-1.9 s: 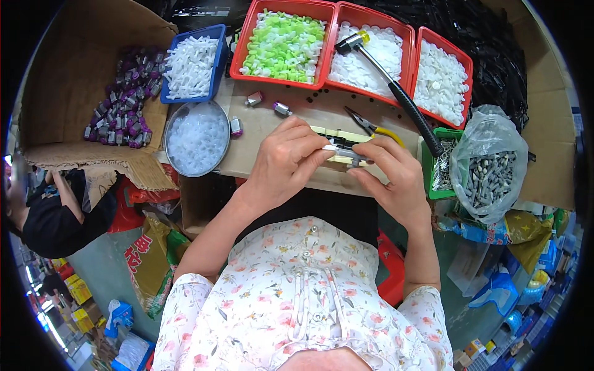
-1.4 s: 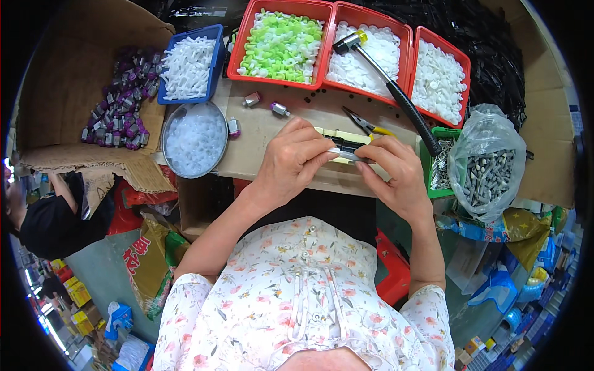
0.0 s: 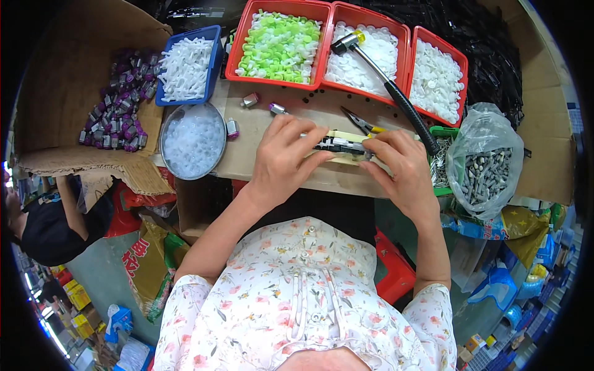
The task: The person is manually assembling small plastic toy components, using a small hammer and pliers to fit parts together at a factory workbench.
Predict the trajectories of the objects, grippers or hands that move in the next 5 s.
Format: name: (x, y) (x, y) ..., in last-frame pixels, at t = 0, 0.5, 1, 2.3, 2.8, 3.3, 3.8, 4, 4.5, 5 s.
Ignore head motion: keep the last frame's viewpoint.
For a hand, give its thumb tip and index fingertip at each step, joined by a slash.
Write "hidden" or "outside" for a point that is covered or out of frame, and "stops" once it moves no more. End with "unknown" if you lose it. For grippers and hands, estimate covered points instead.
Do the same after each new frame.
flat black plastic cover: hidden hidden hidden hidden hidden (336, 104) (344, 124) (373, 144) (361, 139) (326, 145)
left hand: (325, 151)/(322, 131) (325, 162)/(328, 147) unknown
right hand: (366, 166)/(369, 145) (361, 162)/(362, 143) (361, 163)/(361, 143) (398, 38)/(398, 31) (418, 8)/(421, 16) (384, 105)/(381, 109) (369, 149)/(375, 124) (385, 168)/(383, 155) (373, 161)/(370, 152) (357, 156)/(358, 137)

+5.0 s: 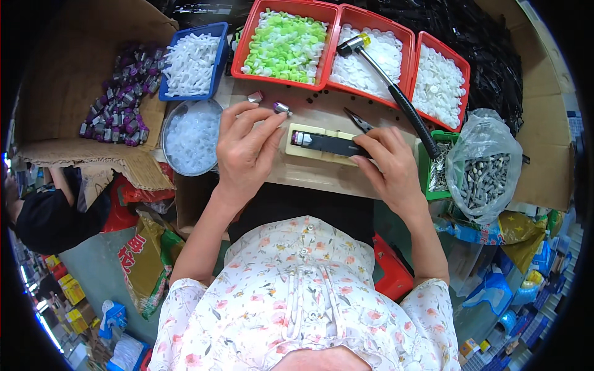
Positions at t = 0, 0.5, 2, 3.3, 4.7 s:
small hammer with yellow tip and black grip: (392, 87) (392, 87) (416, 189) (399, 174) (373, 172)
flat black plastic cover: (332, 145) (324, 141) (340, 159) stops
left hand: (278, 131)/(283, 115) (283, 137)/(287, 124) (339, 162)/(339, 146) (340, 170)/(348, 159) (319, 164)/(330, 151)
right hand: (358, 157)/(360, 139) (346, 155)/(348, 138) (408, 194)/(416, 176) (396, 175)/(399, 145) (377, 174)/(374, 149)

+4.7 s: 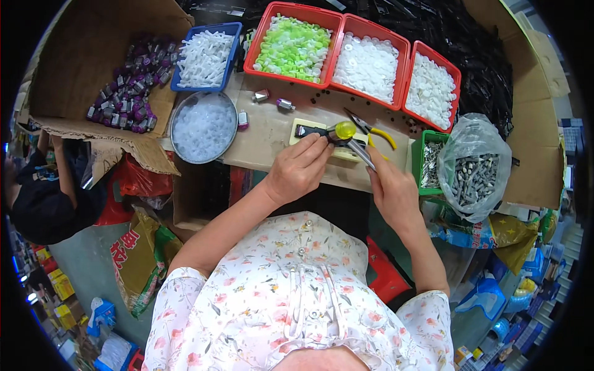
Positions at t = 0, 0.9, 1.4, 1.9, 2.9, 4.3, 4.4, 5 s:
small hammer with yellow tip and black grip: (369, 163) (399, 176) (400, 75) (387, 85) stops
yellow-handled pliers: (367, 129) (367, 129) (367, 129) (364, 129) (366, 147) (366, 137) (367, 132) (363, 120)
black gearbox housing with motor and gears: (311, 134) (311, 134) (311, 134) (349, 147) (325, 140) hidden hidden hidden
flat black plastic cover: (316, 132) (316, 132) (316, 132) (357, 137) (329, 122) hidden hidden hidden
left hand: (318, 160)/(329, 147) (318, 157)/(329, 147) (318, 158)/(329, 147) (328, 148)/(341, 135) (333, 149)/(336, 128) (260, 186)/(264, 176) (287, 136)/(292, 125) outside
right hand: (372, 170)/(369, 146) (400, 185)/(402, 166) (396, 75)/(398, 64) (370, 155)/(379, 143) (379, 167)/(373, 150) (375, 151)/(375, 142) (377, 147)/(377, 138) (370, 153)/(375, 131)

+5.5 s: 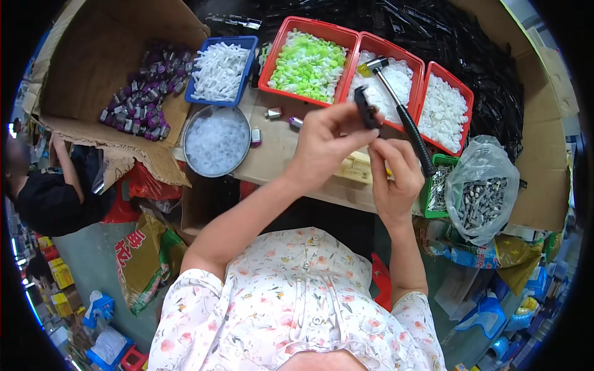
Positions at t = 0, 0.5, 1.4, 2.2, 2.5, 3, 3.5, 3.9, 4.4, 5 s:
black plastic housing shell: (366, 108) (336, 151) hidden (338, 158) stops
small silver motor with purple cap: (296, 122) (296, 122) (296, 123) (319, 149) (326, 152) (317, 151) stops
left hand: (372, 133)/(376, 110) (310, 153)/(301, 124) (307, 171)/(311, 152) (314, 157)/(315, 136) (313, 159)/(312, 137) (309, 167)/(310, 152) (311, 168)/(316, 152) (312, 168)/(317, 152) (324, 76)/(327, 72) (323, 72)/(325, 66)
right hand: (366, 156)/(376, 138) (356, 170)/(356, 159) (304, 127)/(309, 120) (326, 158)/(330, 141) (332, 160)/(336, 148) (323, 159)/(327, 148) (322, 159)/(324, 146) (438, 177)/(441, 173) (440, 176)/(442, 174) (431, 172)/(432, 170)

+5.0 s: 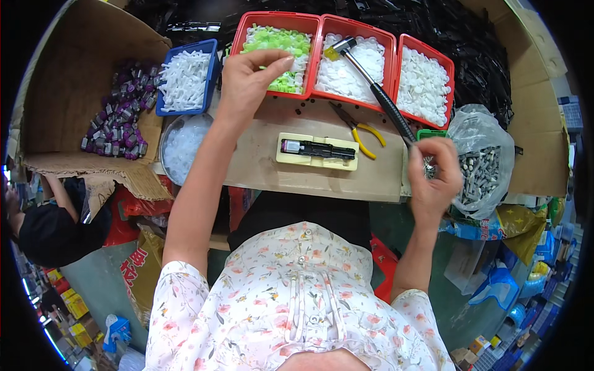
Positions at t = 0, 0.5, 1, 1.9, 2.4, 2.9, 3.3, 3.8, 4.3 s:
small white crown gear: (292, 61) (274, 61) (324, 112) (325, 136) (319, 157) (308, 146) stops
thin metal axle pin: (412, 144) (327, 112) (333, 116) (327, 138) (320, 155) hidden hidden hidden hidden
left hand: (287, 63)/(289, 57) (269, 64)/(268, 59) (306, 108)/(319, 103) (311, 140)/(319, 137) (316, 168)/(318, 142) (301, 164)/(302, 145) (304, 168)/(309, 152) stops
right hand: (416, 150)/(417, 148) (338, 121)/(341, 118) (341, 123)/(344, 120) (335, 141)/(335, 134) (331, 156)/(327, 148) (322, 151)/(320, 144) (321, 152)/(318, 145) (319, 153)/(317, 145) (323, 153)/(324, 146)

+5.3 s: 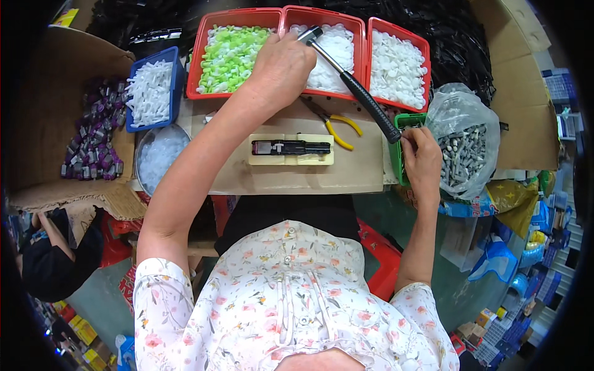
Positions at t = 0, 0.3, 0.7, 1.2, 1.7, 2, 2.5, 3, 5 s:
small white flat gear: hidden hidden hidden (323, 103) (341, 141) (337, 144) (329, 144) (324, 155) hidden
thin metal axle pin: hidden hidden hidden (406, 138) (353, 145) (342, 145) (331, 146) (325, 151) hidden
left hand: (296, 66)/(297, 68) (299, 66)/(294, 67) (301, 68)/(295, 69) (317, 100)/(316, 100) (332, 142)/(333, 142) (327, 145)/(328, 146) (321, 145)/(321, 146) (314, 156)/(318, 147) (283, 168)/(286, 155)
right hand: (407, 139)/(408, 136) (413, 134)/(416, 133) (412, 137)/(416, 136) (411, 139)/(412, 142) (362, 147)/(364, 144) (351, 149)/(353, 145) (339, 150)/(342, 147) (331, 144)/(328, 145) (299, 150)/(299, 144)

